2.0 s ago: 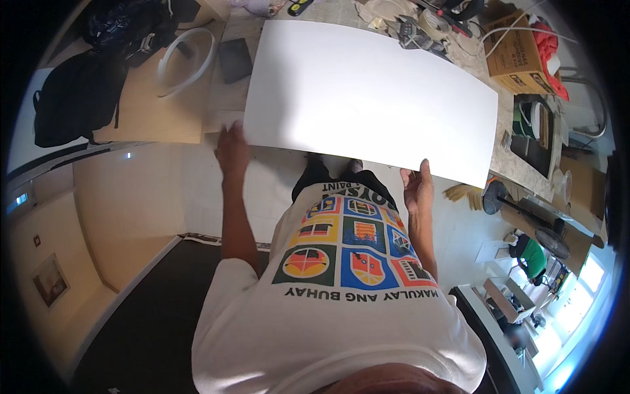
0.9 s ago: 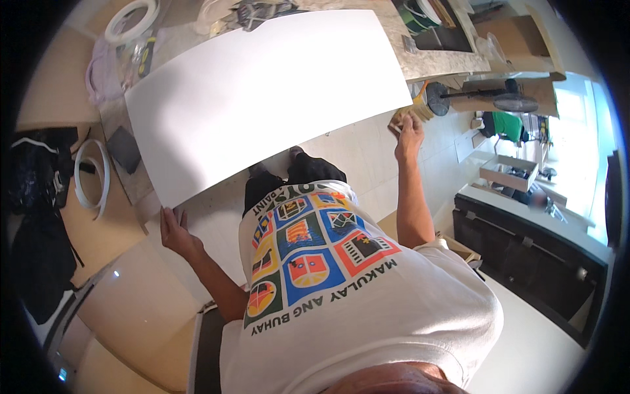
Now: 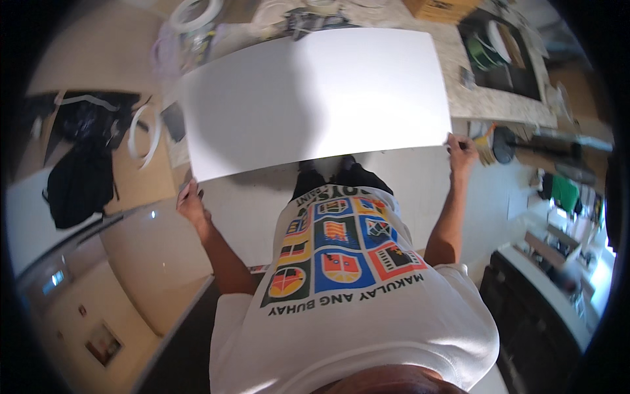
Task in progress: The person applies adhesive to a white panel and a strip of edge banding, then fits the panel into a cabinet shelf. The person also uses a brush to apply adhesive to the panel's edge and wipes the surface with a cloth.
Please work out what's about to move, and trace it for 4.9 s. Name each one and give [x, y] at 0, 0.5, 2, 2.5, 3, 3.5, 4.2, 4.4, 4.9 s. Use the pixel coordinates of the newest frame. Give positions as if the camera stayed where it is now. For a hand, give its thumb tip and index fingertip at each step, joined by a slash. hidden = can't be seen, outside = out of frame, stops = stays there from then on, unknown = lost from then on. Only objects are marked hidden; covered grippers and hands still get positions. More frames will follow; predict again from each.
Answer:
long white edge banding strip: [144, 134] [144, 134] [144, 134] [144, 134] [133, 117] [215, 120] [326, 148] [317, 151] [297, 153]
left hand: [193, 181]/[191, 181] [200, 175]/[191, 175] [198, 184]/[203, 182] [166, 166]/[166, 165] [139, 147]/[138, 144] [210, 174]/[213, 165] [221, 169]/[214, 167] [210, 169]/[200, 168] [218, 164]/[192, 155]
right hand: [450, 136]/[450, 138] [453, 131]/[451, 134] [463, 130]/[461, 130] [463, 133]/[465, 132] [398, 102]/[397, 95] [239, 80]/[220, 84] [424, 139]/[416, 148] [409, 131]/[404, 146] [425, 135]/[446, 132]

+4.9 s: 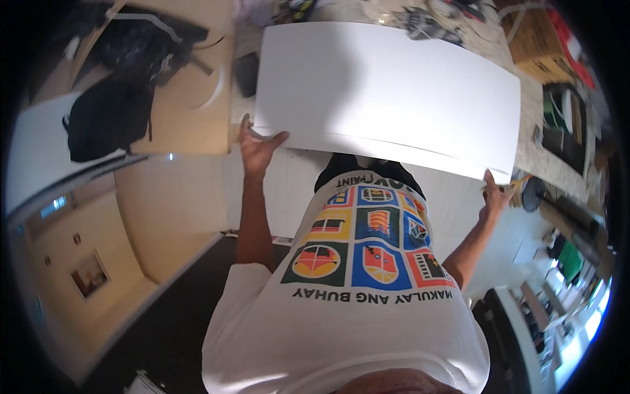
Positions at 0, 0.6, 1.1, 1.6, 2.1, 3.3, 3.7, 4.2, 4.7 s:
long white edge banding strip: [379, 151] [372, 149] [376, 144] outside outside outside outside outside hidden
short white edge banding strip: [216, 91] [216, 91] [216, 91] [216, 91] [239, 89] [502, 252] [498, 275] [493, 313] [541, 300]
left hand: [287, 134]/[257, 115] [265, 130]/[253, 126] [232, 137]/[225, 131] [221, 95]/[222, 90] [241, 94]/[235, 91] [495, 253]/[484, 264] [491, 273]/[476, 275] [496, 315]/[487, 314] [533, 307]/[530, 300]
right hand: [487, 172]/[503, 175] [524, 179]/[529, 181] [408, 47]/[365, 47] [332, 4]/outside outside [500, 246]/[490, 239] [501, 266]/[489, 261] [499, 314]/[496, 309] [483, 344]/[489, 340]

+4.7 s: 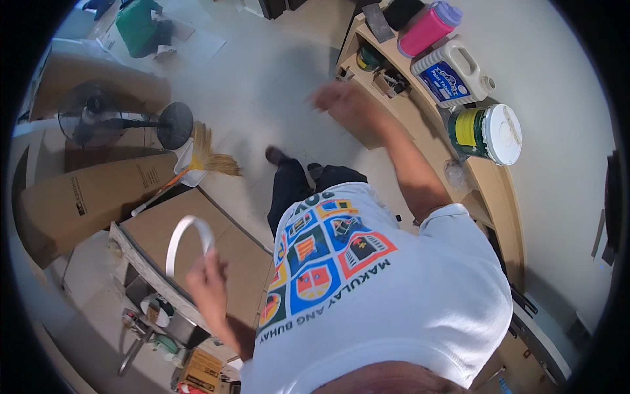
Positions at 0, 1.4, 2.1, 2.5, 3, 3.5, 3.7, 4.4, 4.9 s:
short white edge banding strip: [187, 225] outside [104, 29] [123, 39] [124, 30] [119, 55] [132, 57] [139, 56] [145, 56]
clear bottle of yellow adhesive: hidden hidden hidden [109, 93] [109, 93] [109, 93] [109, 93] [108, 91] [115, 64]
left hand: [213, 254]/[221, 261] outside/[174, 3] [99, 31]/[102, 32] [120, 39]/[123, 39] [117, 35]/[120, 36] [122, 43]/[125, 44] [126, 47]/[131, 48] [139, 42]/[144, 45] [142, 44]/[147, 45]
right hand: [326, 106]/[311, 102] outside/[171, 1] outside [185, 1]/[191, 3] [130, 17]/[137, 22] [116, 51]/[119, 53] [127, 57]/[131, 56] [106, 89]/[104, 93] [114, 56]/[112, 57]

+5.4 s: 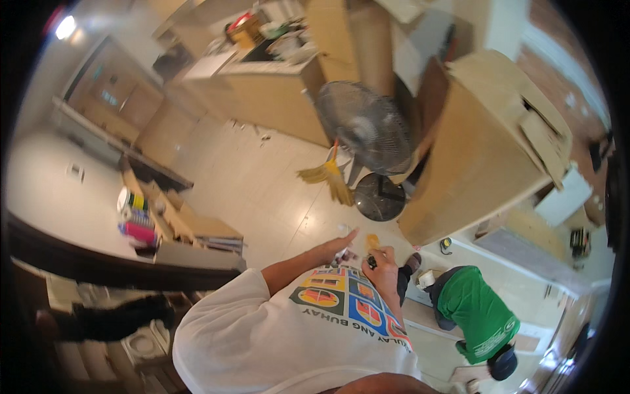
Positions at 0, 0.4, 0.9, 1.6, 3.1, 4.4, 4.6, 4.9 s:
short white edge banding strip: [345, 251] [305, 220] [258, 182] [215, 153] [218, 88] [224, 99] [229, 108] [224, 106]
clear bottle of yellow adhesive: [372, 250] [321, 225] [283, 202] [270, 147] [234, 109] [235, 113] [229, 111] [225, 115]
left hand: [357, 231]/[356, 250] [316, 211]/[321, 222] [278, 186]/[278, 187] [221, 155]/[225, 161] [211, 93]/[206, 99] [216, 102]/[218, 106] [222, 111]/[225, 114] [224, 110]/[226, 111]
right hand: [366, 262]/[370, 253] [323, 230]/[327, 227] [275, 183]/[277, 194] [264, 130]/[261, 133] [232, 95]/[236, 99] [228, 97]/[232, 99] [219, 95]/[226, 97] [212, 104]/[218, 101]

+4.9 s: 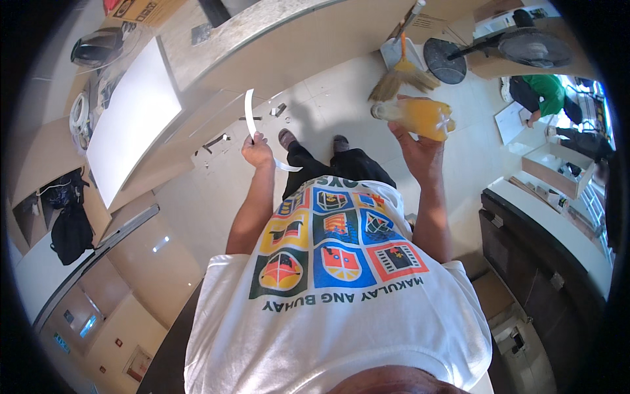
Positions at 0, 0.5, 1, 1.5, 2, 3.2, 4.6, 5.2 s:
short white edge banding strip: [252, 126] [347, 127] [345, 102] [375, 96] [374, 110] [389, 124] [387, 134] [376, 136]
clear bottle of yellow adhesive: [417, 116] [432, 104] [428, 63] [465, 75] [439, 92] [453, 110] [465, 107] [486, 104]
left hand: [266, 129]/[267, 128] [348, 128]/[349, 135] [344, 107]/[346, 112] [370, 110]/[374, 114] [377, 122]/[380, 127] [387, 131]/[388, 142] [387, 142]/[384, 154] [370, 145]/[368, 158]
right hand: [394, 123]/[405, 104] [418, 110]/[423, 96] [410, 65]/[422, 53] [451, 75]/[462, 63] [420, 96]/[432, 85] [430, 115]/[440, 104] [439, 114]/[452, 105] [465, 101]/[480, 97]

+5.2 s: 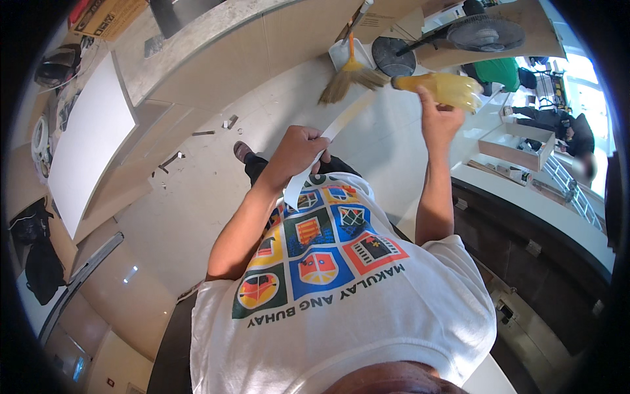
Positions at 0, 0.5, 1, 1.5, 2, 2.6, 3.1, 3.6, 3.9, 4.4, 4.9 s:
short white edge banding strip: [333, 131] [318, 135] [318, 135] [318, 136] [318, 140] [319, 143] [319, 149] [321, 159] [305, 180] [276, 112] [277, 132]
clear bottle of yellow adhesive: [440, 89] [375, 105] [373, 94] [370, 97] [403, 97] [369, 107] [368, 111] [424, 105] [426, 124] [413, 109] [445, 125]
left hand: [328, 141]/[327, 155] [315, 145]/[316, 155] [312, 150]/[314, 159] [313, 150]/[316, 158] [310, 157]/[312, 164] [315, 157]/[318, 167] [316, 161]/[317, 173] [317, 174]/[321, 176] [302, 201]/[312, 182] [284, 117]/[287, 109] [280, 156]/[287, 154]
right hand: [420, 88]/[433, 82] [358, 112]/[363, 99] [351, 107]/[356, 95] [351, 111]/[357, 99] [377, 101]/[386, 89] [348, 123]/[353, 110] [349, 122]/[354, 110] [419, 102]/[423, 99] [436, 125]/[427, 117] [428, 112]/[414, 102] [459, 135]/[449, 116]

